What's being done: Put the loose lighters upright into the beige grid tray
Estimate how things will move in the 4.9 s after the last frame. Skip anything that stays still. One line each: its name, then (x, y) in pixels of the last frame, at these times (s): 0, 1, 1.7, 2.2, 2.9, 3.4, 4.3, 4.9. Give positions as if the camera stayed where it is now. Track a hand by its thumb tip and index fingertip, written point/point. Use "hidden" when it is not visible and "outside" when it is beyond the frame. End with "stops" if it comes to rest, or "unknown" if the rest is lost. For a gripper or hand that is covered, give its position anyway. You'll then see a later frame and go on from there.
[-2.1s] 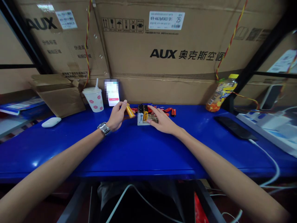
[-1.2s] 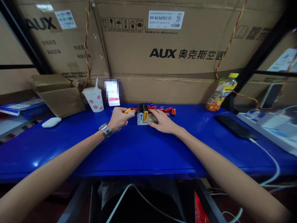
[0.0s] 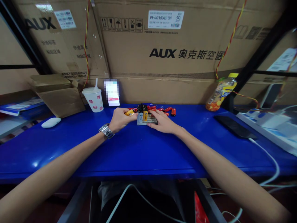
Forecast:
yellow lighter: (130, 113) (150, 113) hidden hidden hidden hidden hidden hidden
red lighter: hidden hidden hidden (131, 113) (129, 110) (133, 119) (131, 105) (130, 109)
left hand: (139, 114)/(129, 120) (138, 122)/(139, 112) (132, 117)/(135, 110) (129, 116)/(129, 111) (129, 112)/(127, 110) (128, 121)/(137, 118) (128, 110)/(130, 109) (136, 114)/(133, 113)
right hand: (148, 124)/(147, 111) (154, 110)/(156, 110) (164, 110)/(160, 109) (163, 114)/(162, 113) (161, 111)/(161, 106) (156, 111)/(157, 113) (160, 104)/(159, 114) (164, 101)/(164, 115)

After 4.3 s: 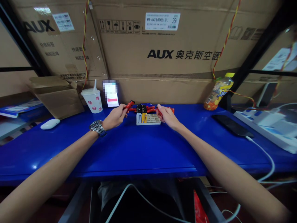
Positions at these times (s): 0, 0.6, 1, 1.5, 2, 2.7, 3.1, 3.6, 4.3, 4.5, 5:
red lighter: (160, 113) (162, 112) (162, 112) (162, 112) (160, 113) (154, 111) (149, 110) (149, 110) hidden hidden hidden
red lighter: (129, 106) (128, 109) (132, 118) (129, 115) (130, 115) (132, 113) (134, 112) (135, 112) (157, 104) (153, 108) (149, 111)
left hand: (127, 111)/(129, 110) (135, 114)/(131, 114) (136, 106)/(133, 121) (138, 114)/(131, 122) (138, 114)/(131, 122) (136, 110)/(132, 116) (137, 113)/(135, 113) (138, 115)/(137, 112) (139, 115)/(138, 111) (138, 116)/(138, 113) (135, 114)/(135, 111)
right hand: (158, 104)/(158, 114) (162, 101)/(162, 114) (162, 104)/(161, 113) (161, 102)/(161, 114) (159, 103)/(160, 115) (153, 106)/(153, 107) (151, 109)/(148, 109) (153, 109)/(151, 106) (160, 101)/(163, 103) (156, 106)/(160, 106) (160, 107)/(157, 103)

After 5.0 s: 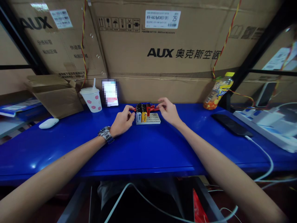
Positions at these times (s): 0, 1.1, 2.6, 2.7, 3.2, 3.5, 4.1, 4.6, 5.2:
red lighter: hidden (166, 117) (166, 109) (166, 110) (155, 113) (149, 113) stops
left hand: (134, 114)/(135, 111) (131, 116)/(129, 115) (127, 103)/(129, 103) (127, 102)/(129, 102) (130, 103)/(133, 108) (133, 103)/(132, 112) (135, 107)/(129, 116) (135, 108)/(128, 116) (136, 111)/(128, 116)
right hand: (160, 107)/(157, 102) (170, 120)/(169, 116) (169, 100)/(167, 110) (168, 100)/(166, 110) (154, 108)/(153, 110) (150, 112)/(148, 111) (153, 111)/(152, 108) stops

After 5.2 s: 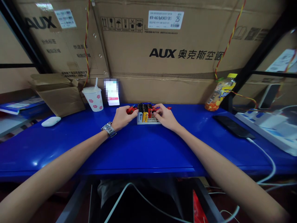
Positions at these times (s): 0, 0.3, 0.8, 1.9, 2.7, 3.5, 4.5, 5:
red lighter: (131, 110) (139, 115) (160, 107) (151, 116) hidden hidden hidden hidden
red lighter: hidden hidden hidden hidden (158, 114) (161, 110) (165, 111) (152, 118)
left hand: (137, 111)/(129, 115) (140, 118)/(140, 112) (138, 111)/(135, 111) (144, 122)/(138, 104) (138, 124)/(138, 108) (139, 124)/(138, 109) (140, 126)/(139, 112) (140, 126)/(139, 113)
right hand: (154, 113)/(153, 109) (146, 115)/(147, 110) (165, 100)/(165, 104) (159, 114)/(152, 108) (157, 115)/(157, 112) (158, 110)/(160, 107) (167, 101)/(163, 111) (151, 110)/(151, 113)

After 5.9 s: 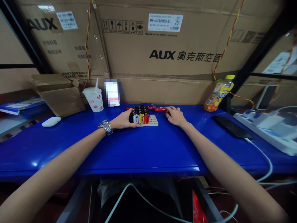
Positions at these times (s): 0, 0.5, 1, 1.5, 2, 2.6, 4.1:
red lighter: (168, 112) (163, 118) (164, 115) (163, 108) (167, 111) (166, 110) hidden
right hand: (165, 112)/(163, 109) (166, 119)/(159, 116) (163, 118)/(162, 116) (157, 108)/(159, 111) (168, 101)/(166, 110) (167, 101)/(164, 107) (162, 113)/(157, 108)

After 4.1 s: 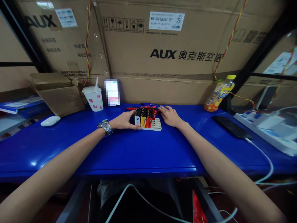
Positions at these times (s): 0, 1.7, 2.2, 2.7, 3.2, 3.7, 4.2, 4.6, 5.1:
beige grid tray: (148, 125) (149, 124) (149, 124) (149, 124) (149, 124) (150, 124) (148, 118) stops
red lighter: (149, 122) (150, 121) (150, 121) (150, 121) (150, 121) (150, 121) (150, 116) stops
red lighter: (158, 110) (165, 108) (155, 113) (155, 113) (155, 113) (155, 114) hidden hidden hidden
red lighter: (130, 109) (130, 109) (130, 109) (130, 109) (130, 109) (131, 111) (128, 106) (124, 108) (119, 104)
left hand: (141, 128)/(142, 113) (142, 126)/(142, 114) (142, 126)/(141, 114) (142, 126)/(142, 113) (131, 108)/(131, 104) (129, 112)/(127, 110) (127, 106)/(124, 105) (125, 99)/(124, 101) (128, 106)/(121, 106)
right hand: (163, 113)/(157, 108) (164, 103)/(163, 106) (156, 108)/(157, 109) (158, 107)/(158, 106) (159, 109)/(159, 115) (157, 122)/(154, 113) (152, 121)/(153, 112) (150, 122)/(158, 121) (150, 121)/(159, 121)

